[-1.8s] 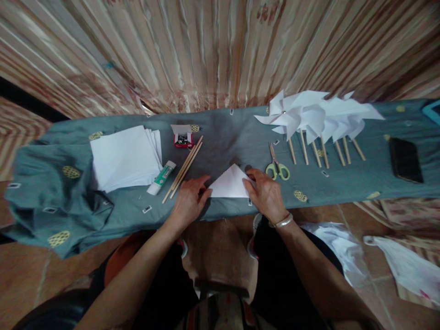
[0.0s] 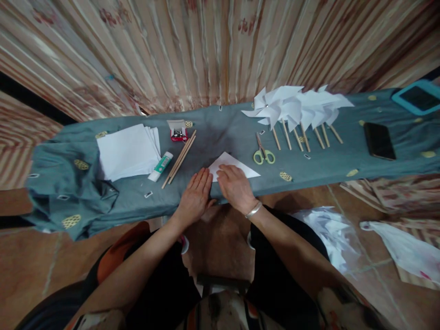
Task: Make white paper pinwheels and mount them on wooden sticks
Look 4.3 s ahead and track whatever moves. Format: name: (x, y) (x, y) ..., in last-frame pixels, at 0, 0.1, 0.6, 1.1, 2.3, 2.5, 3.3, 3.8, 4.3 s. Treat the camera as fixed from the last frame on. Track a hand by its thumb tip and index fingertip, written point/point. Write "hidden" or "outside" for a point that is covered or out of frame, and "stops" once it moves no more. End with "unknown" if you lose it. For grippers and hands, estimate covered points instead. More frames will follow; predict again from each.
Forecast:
white square paper sheet: (226, 167) (227, 166) (225, 170) (226, 171) (207, 174) (206, 179) (231, 181) (224, 183) (219, 176)
left hand: (214, 198)/(214, 175) (214, 198)/(213, 175) (205, 199)/(205, 178) (196, 203)/(194, 183) (208, 188)/(219, 176) (207, 186)/(212, 185) (213, 189)/(219, 188) (209, 199)/(220, 191) (206, 191)/(210, 189)
right hand: (220, 179)/(216, 175) (215, 187)/(210, 182) (246, 189)/(239, 180) (262, 185)/(255, 179) (221, 190)/(216, 184) (217, 196)/(211, 189) (251, 183)/(242, 176) (233, 199)/(224, 192) (232, 187)/(232, 190)

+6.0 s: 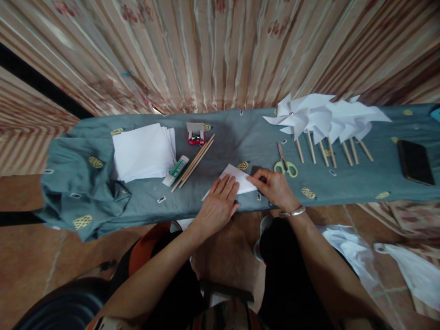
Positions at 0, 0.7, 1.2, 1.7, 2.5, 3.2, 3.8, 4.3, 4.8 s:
white square paper sheet: (234, 181) (234, 181) (234, 180) (231, 179) (233, 185) (232, 186) (237, 182) (249, 182) (237, 176)
left hand: (238, 204)/(239, 186) (238, 204)/(238, 186) (237, 205)/(239, 186) (239, 209)/(237, 186) (207, 214)/(212, 193) (213, 201)/(207, 178) (223, 188)/(224, 194) (238, 204)/(234, 196) (219, 178)/(212, 171)
right hand: (248, 176)/(253, 184) (248, 176)/(253, 183) (248, 177)/(253, 183) (240, 187)/(241, 172) (267, 186)/(269, 170) (249, 185)/(248, 181) (263, 185)/(261, 182) (279, 178)/(275, 172) (280, 170)/(288, 166)

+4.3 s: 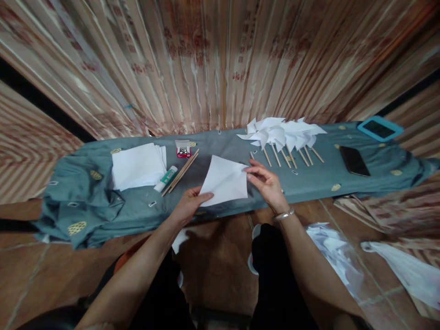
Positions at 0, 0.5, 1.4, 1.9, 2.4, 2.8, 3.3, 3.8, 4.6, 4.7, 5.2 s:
white square paper sheet: (225, 181) (215, 176) (199, 158) (194, 154) (192, 152) (183, 146) (196, 154) (197, 154) (200, 155) stops
green-handled scissors: (253, 159) (255, 167) (251, 188) (236, 197) (236, 196) (223, 196) stops
left hand: (216, 196)/(214, 193) (199, 177)/(196, 174) (184, 165)/(183, 165) (180, 162)/(178, 161) (178, 161)/(176, 161) (171, 160)/(170, 158) (183, 165)/(182, 164) (184, 166)/(183, 165) stops
right hand: (247, 175)/(245, 172) (254, 174)/(261, 171) (256, 195)/(256, 189) (240, 199)/(238, 192) (239, 204)/(237, 198) (227, 208)/(217, 195) (226, 204)/(216, 195) (227, 203)/(216, 195) (226, 203)/(217, 195) (226, 204)/(217, 195) (224, 207)/(216, 196)

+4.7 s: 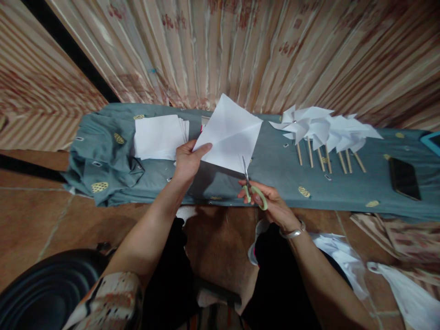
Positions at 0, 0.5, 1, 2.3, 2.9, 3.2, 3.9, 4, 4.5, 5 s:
white square paper sheet: (230, 135) (230, 137) (230, 138) (227, 139) (227, 139) (229, 142) (235, 147) (235, 147) (234, 147) (237, 150)
left hand: (213, 146)/(210, 145) (213, 147)/(210, 145) (213, 146)/(209, 145) (212, 145)/(207, 144) (211, 146)/(207, 146) (214, 148)/(210, 147) (218, 151)/(214, 152) (218, 152)/(214, 152) (218, 152)/(214, 152) (221, 154)/(217, 152)
right hand: (252, 196)/(239, 183) (249, 198)/(238, 185) (247, 199)/(238, 185) (244, 197)/(237, 187) (243, 196)/(236, 187) (245, 196)/(237, 188) (244, 194)/(242, 185) stops

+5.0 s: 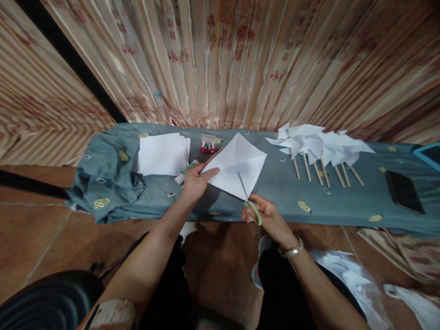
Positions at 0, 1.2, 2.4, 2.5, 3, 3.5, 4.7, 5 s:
white square paper sheet: (236, 166) (237, 167) (226, 158) (227, 157) (252, 187) (249, 180) (220, 157) (214, 152)
green-handled scissors: (247, 200) (249, 201) (257, 210) (272, 207) (296, 185) (287, 187) (249, 180) (247, 197)
left hand: (221, 170)/(217, 168) (222, 172)/(219, 169) (212, 167)/(208, 164) (213, 166)/(209, 164) (235, 188)/(230, 185) (231, 175)/(228, 169) (230, 174)/(227, 164) (221, 168)/(214, 154)
right hand: (243, 209)/(244, 203) (242, 209)/(242, 206) (261, 221)/(248, 209) (275, 220)/(259, 209) (279, 190)/(284, 175) (273, 189)/(276, 177) (237, 183)/(239, 179) (239, 201)/(234, 203)

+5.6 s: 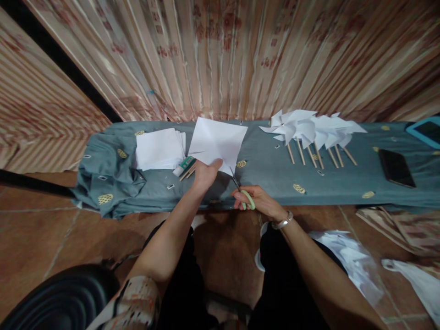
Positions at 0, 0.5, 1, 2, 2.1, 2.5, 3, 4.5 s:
white square paper sheet: (217, 144) (220, 146) (221, 147) (220, 147) (220, 147) (219, 147) (219, 146) (228, 153)
left hand: (223, 160)/(215, 146) (225, 163)/(217, 148) (224, 163)/(215, 148) (223, 163)/(216, 149) (222, 163)/(216, 149) (222, 162)/(218, 154) (222, 161)/(217, 150) (229, 167)/(224, 158)

